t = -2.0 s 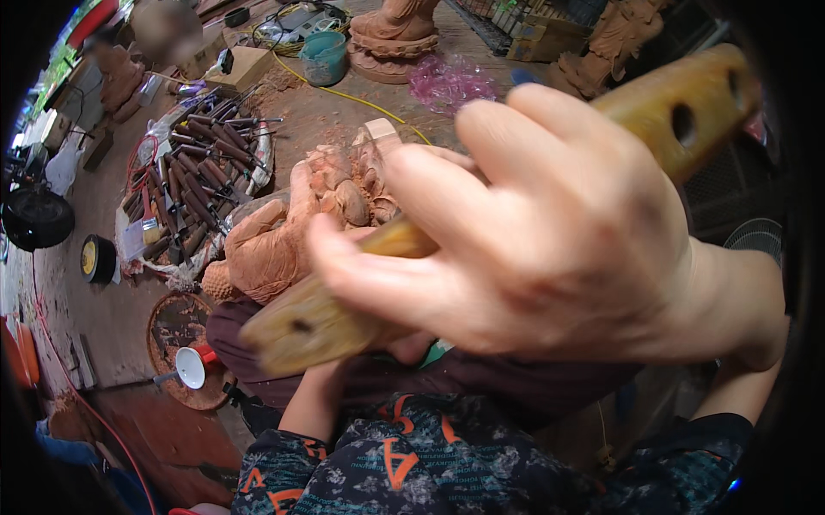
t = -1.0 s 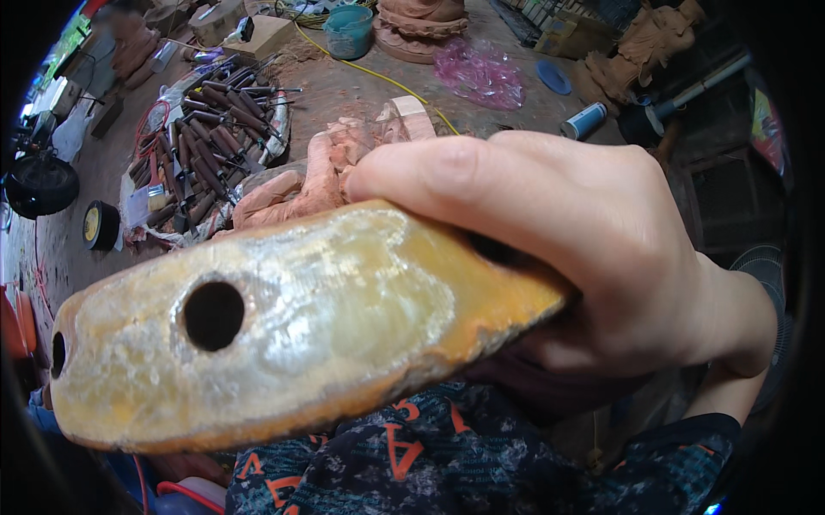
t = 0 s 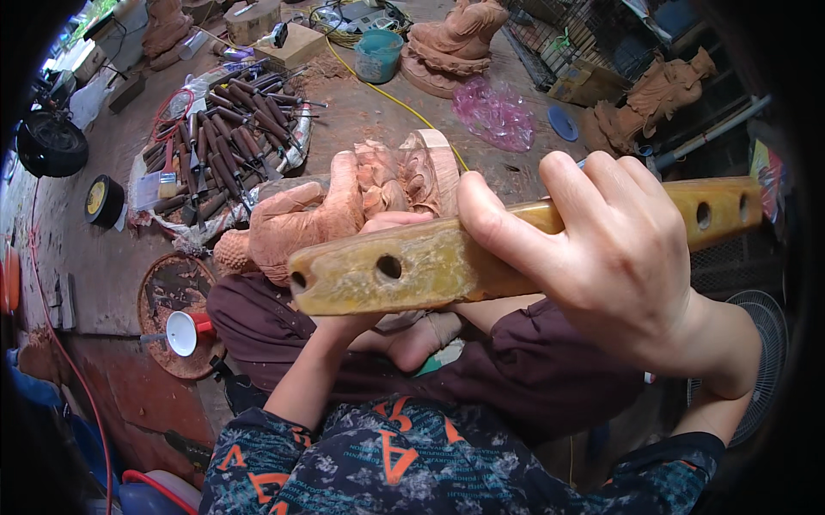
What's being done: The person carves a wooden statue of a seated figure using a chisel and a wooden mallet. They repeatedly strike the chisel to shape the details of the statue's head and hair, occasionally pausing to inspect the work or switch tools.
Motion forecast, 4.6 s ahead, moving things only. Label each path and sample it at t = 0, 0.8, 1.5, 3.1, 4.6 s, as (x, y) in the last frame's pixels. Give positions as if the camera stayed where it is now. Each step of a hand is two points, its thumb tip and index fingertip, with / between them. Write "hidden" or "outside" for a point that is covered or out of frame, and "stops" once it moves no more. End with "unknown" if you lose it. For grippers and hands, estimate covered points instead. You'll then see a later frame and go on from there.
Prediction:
flat wooden mallet with holes: (516, 248) (387, 282) (496, 204) (395, 129) (422, 207)
left hand: (429, 287)/(410, 220) (386, 267)/(363, 226) (387, 247)/(368, 210) (392, 201)/(382, 170) (389, 264)/(395, 250)
right hand: (518, 234)/(475, 181) (466, 258)/(421, 153) (531, 183)/(459, 126) (488, 153)/(428, 72) (501, 200)/(427, 132)

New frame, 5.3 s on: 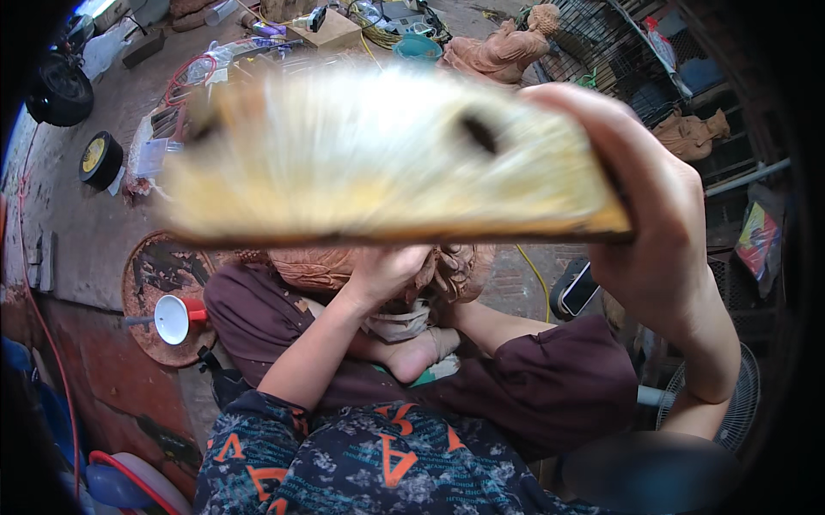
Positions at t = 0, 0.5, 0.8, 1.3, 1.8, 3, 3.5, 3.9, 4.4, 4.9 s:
flat wooden mallet with holes: (470, 167) (534, 233) (492, 223) (468, 229) (447, 223) (456, 238) (490, 230) (533, 231) (454, 193) (471, 182)
left hand: (431, 233)/(435, 204) (442, 267)/(444, 234) (417, 266)/(413, 236) (419, 284)/(418, 257) (426, 272)/(424, 242) (429, 294)/(440, 278) (432, 289)/(441, 259) (423, 255)/(421, 220) (425, 248)/(428, 235) (436, 246)/(437, 221)
right hand: (587, 192)/(536, 120) (579, 225)/(541, 175) (572, 237)/(525, 172) (556, 234)/(506, 169) (556, 224)/(510, 161) (562, 244)/(524, 164) (566, 230)/(528, 168) (576, 212)/(524, 157) (554, 207)/(503, 130) (573, 186)/(503, 114)

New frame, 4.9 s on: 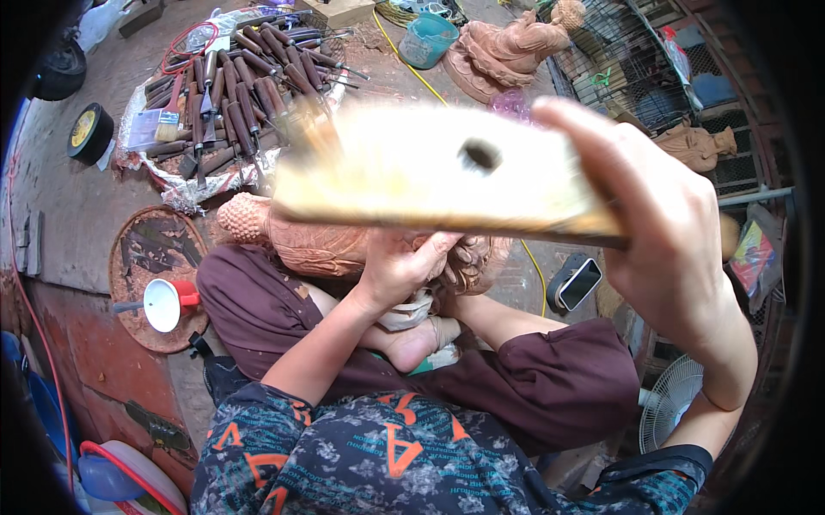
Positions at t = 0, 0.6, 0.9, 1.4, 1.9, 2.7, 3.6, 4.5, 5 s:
flat wooden mallet with holes: (509, 180) (523, 177) (526, 152) (530, 139) (537, 168) (584, 179) (518, 196) (515, 190) (523, 193)
chisel with worn brown handle: hidden (389, 205) (411, 205) (415, 196) (420, 205) (431, 166) (279, 99) hidden hidden
narrow chisel with dark handle: hidden hidden hidden hidden hidden hidden hidden (315, 87) (351, 57)
left hand: (450, 237)/(453, 212) (419, 208)/(409, 178) (440, 214)/(428, 193) (443, 208)/(441, 189) (449, 208)/(448, 187) (444, 167)/(436, 152) (296, 110)/(285, 83) (326, 97)/(324, 95) (372, 67)/(364, 59)
right hand: (607, 196)/(554, 117) (589, 207)/(551, 137) (591, 199)/(560, 125) (595, 149)/(542, 81) (601, 183)/(552, 117) (571, 228)/(574, 175) (499, 239)/(498, 199) stops

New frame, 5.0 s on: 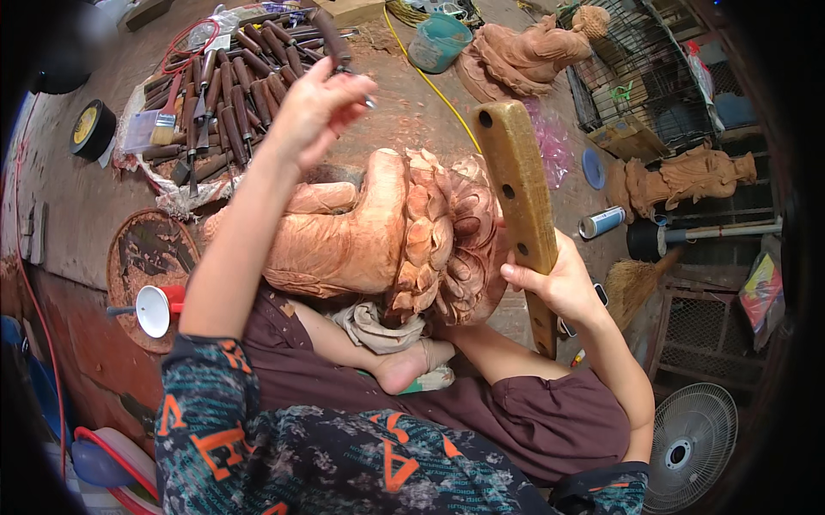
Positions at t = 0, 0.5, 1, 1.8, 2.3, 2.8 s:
flat wooden mallet with holes: (528, 221) (681, 242) (704, 298) (710, 284) (714, 297) (717, 310)
narrow chisel with dark handle: (342, 59) (555, 252) (570, 238) (573, 218) (565, 216) (564, 237)
left hand: (363, 72)/(359, 61) (607, 272)/(634, 235) (644, 255)/(630, 200) (625, 218)/(617, 181) (616, 208)/(606, 174) (610, 238)/(603, 212)
right hand: (501, 268)/(503, 223) (637, 268)/(670, 203) (675, 301)/(712, 234) (668, 291)/(705, 242) (672, 291)/(703, 247) (674, 301)/(705, 254)

